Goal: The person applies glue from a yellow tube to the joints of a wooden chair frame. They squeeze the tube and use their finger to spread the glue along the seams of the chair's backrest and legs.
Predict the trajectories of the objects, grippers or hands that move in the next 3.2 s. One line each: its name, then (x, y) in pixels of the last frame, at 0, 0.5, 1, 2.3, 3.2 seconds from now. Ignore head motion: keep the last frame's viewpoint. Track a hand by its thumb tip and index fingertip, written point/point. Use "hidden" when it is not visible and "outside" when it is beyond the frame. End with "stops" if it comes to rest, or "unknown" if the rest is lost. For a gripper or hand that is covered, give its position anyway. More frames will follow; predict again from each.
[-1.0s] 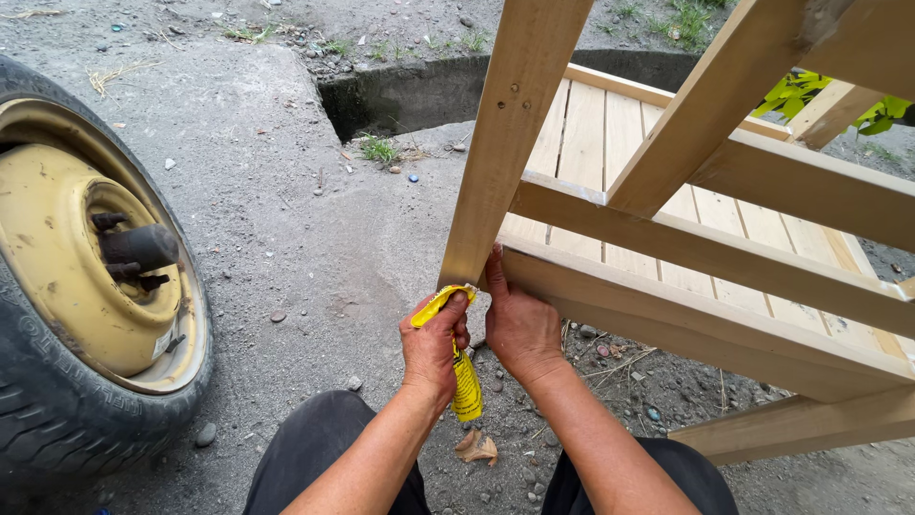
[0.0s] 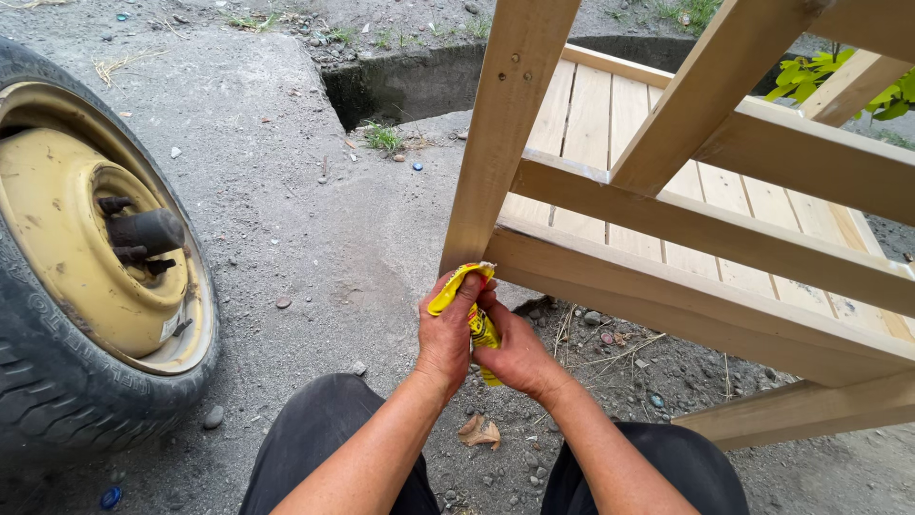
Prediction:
yellow glue tube: (479, 320) (505, 311) (495, 318) (482, 333) (473, 333)
left hand: (480, 267)/(487, 263) (525, 288)/(526, 264) (479, 272)/(514, 269) (480, 281)/(495, 284) (476, 282)/(488, 286)
right hand: (465, 350)/(464, 302) (480, 320)/(478, 316) (485, 310)/(473, 327) (515, 294)/(501, 275) (512, 297)/(505, 280)

